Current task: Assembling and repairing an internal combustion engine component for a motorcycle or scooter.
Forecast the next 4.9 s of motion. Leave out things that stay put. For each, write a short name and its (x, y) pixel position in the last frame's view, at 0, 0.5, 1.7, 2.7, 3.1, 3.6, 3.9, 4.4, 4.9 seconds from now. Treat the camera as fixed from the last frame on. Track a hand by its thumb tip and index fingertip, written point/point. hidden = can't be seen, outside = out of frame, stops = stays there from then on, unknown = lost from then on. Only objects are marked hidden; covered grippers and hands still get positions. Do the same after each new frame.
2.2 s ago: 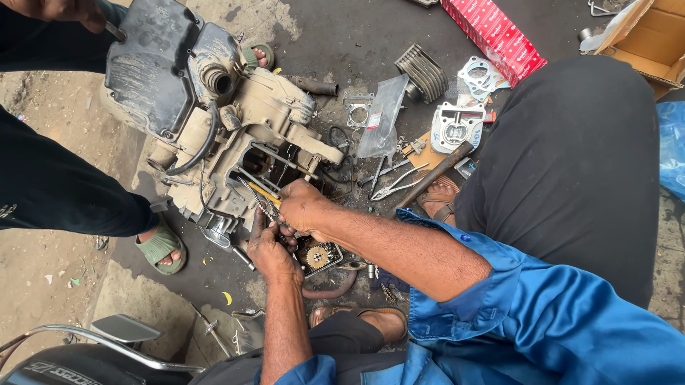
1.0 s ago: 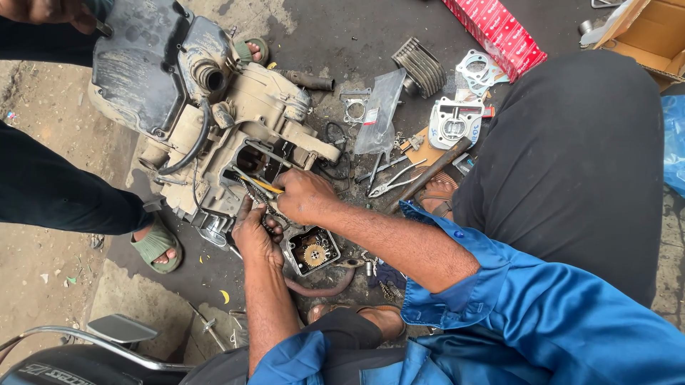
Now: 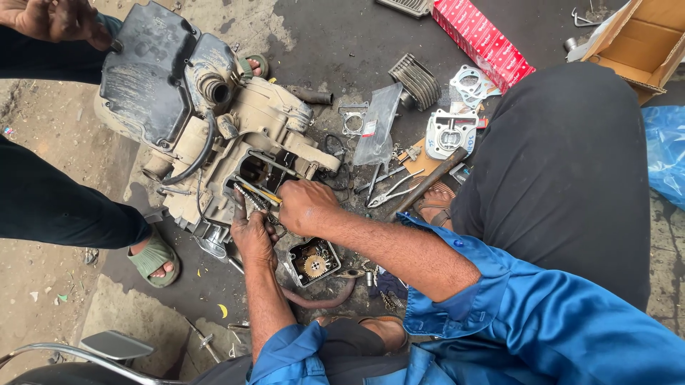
yellow-handled screwdriver: (263, 192) (265, 192) (261, 189) (337, 211) (369, 211) (369, 205) stops
metal timing chain: (257, 201) (257, 201) (264, 201) (262, 205) (262, 210) (268, 224) (272, 228) (273, 222) (292, 212)
left hand: (263, 212)/(239, 192) (263, 214)/(237, 190) (272, 208)/(253, 196) (266, 204)/(250, 196) (261, 201)/(248, 196) (258, 198)/(258, 195) (258, 200)/(257, 196) (254, 197)/(257, 199) (277, 209)/(266, 200)
right hand: (291, 207)/(292, 206) (298, 213)/(298, 211) (285, 197)/(281, 203) (371, 247)/(373, 236) (393, 231)/(396, 226) (323, 241)/(320, 219) (281, 247)/(280, 228) (289, 237)/(290, 231) (316, 218)/(316, 213)

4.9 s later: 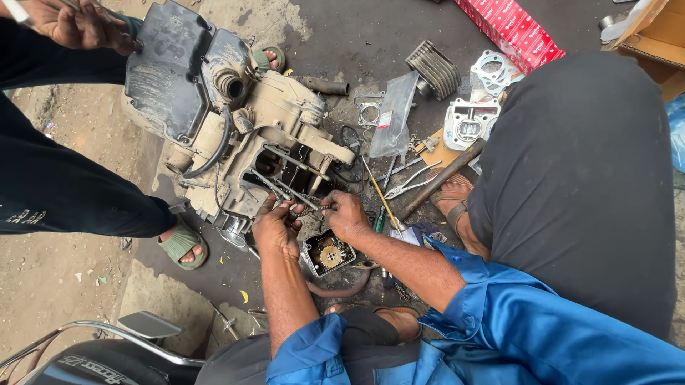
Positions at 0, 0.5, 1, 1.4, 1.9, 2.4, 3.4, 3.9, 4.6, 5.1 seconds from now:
metal timing chain: (300, 207) (293, 208) (284, 204) (286, 204) (280, 195) stops
dusty scooter engine: (232, 118) (232, 118) (232, 118) (232, 118) (231, 121) (238, 122) (247, 124) (248, 125) (249, 126) (252, 129)
left hand: (285, 204)/(275, 195) (291, 204)/(281, 194) (288, 210)/(279, 200) (221, 242)/(215, 242) (215, 233)/(217, 229) (212, 231)/(228, 230) (197, 225)/(236, 230) (205, 228)/(218, 231) (207, 231)/(223, 227) (196, 226)/(232, 231)
right hand: (324, 213)/(323, 208) (308, 225)/(298, 208) (306, 214)/(302, 207) (300, 213)/(301, 217) (296, 211)/(300, 214) (288, 205)/(289, 205) (287, 207)/(283, 201) (286, 207)/(282, 201) (286, 206)/(287, 206) (286, 209)/(283, 202)

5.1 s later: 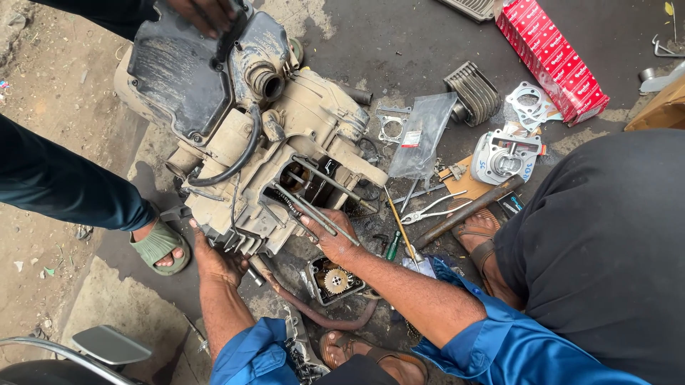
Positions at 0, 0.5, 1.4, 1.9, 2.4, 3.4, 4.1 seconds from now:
yellow-handled screwdriver: (399, 224) (399, 224) (399, 224) (399, 224) (389, 212) (350, 232) (321, 223)
metal timing chain: (291, 205) (295, 203) (284, 199) (272, 216) (291, 204) stops
left hand: (189, 224)/(227, 231) (281, 239)/(281, 244) (296, 211)/(291, 212) (282, 221)/(272, 216) (302, 209)/(286, 199) (307, 211)/(287, 199) (307, 213)/(287, 199)
right hand: (300, 220)/(295, 210) (304, 215)/(297, 204) (311, 229)/(300, 213) (397, 228)/(399, 226) (403, 221)/(408, 216) (360, 236)/(354, 226) (334, 227)/(331, 218)

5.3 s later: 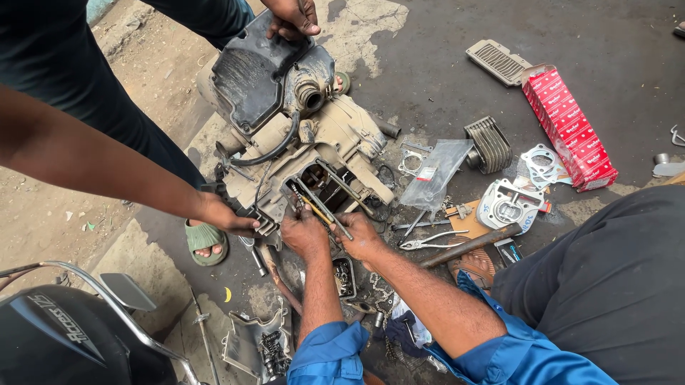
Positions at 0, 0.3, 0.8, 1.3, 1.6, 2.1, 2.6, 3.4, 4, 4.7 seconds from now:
yellow-handled screwdriver: (316, 210) (319, 210) (316, 207) (314, 208) (315, 210) (323, 218) (313, 213) (316, 209) (331, 229) (434, 231)
right hand: (330, 226)/(328, 221) (338, 229)/(337, 219) (333, 225)/(330, 220) (331, 227)/(330, 221) (328, 225)/(325, 223) (336, 233)/(336, 222) (330, 230)/(327, 225) (329, 228)/(327, 224) (340, 243)/(340, 240) (444, 251)/(451, 247)

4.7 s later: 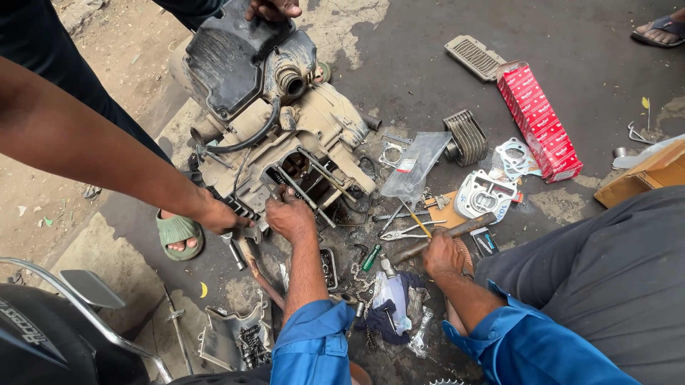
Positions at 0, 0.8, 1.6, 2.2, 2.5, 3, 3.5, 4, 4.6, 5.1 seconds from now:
yellow-handled screwdriver: (418, 222) (379, 223) stops
metal timing chain: (285, 188) (290, 194) (304, 212) (304, 205) (302, 205) (308, 209) (305, 204) (301, 204) (293, 198) (291, 194)
left hand: (287, 195)/(285, 196) (286, 193)/(281, 188) (289, 197)/(276, 191) (289, 211)/(280, 206) (284, 219)/(283, 217) (292, 223)/(291, 221) (302, 203)/(297, 207) (300, 198)/(300, 199) (299, 205)/(283, 189) (302, 203)/(287, 184)
right hand: (429, 241)/(435, 237) (326, 227)/(321, 214) (324, 234)/(325, 228) (330, 240)/(339, 237) (323, 238)/(334, 238) (326, 227)/(320, 222) (320, 237)/(318, 241) (314, 208)/(318, 203) (305, 200)/(305, 199) (304, 199)/(306, 200)

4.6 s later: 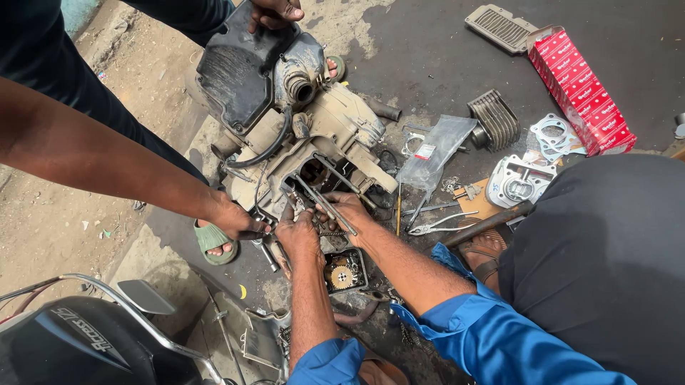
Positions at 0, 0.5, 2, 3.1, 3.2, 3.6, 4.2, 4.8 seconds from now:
metal timing chain: (304, 205) (301, 202) (304, 196) (302, 193) (301, 192) (299, 191) (307, 195) (305, 193)
left hand: (309, 213)/(293, 197) (311, 211)/(296, 193) (314, 211)/(297, 190) (314, 211)/(294, 187) (314, 209)/(294, 187) (312, 205)/(290, 181) (316, 211)/(300, 187) (317, 216)/(303, 195)

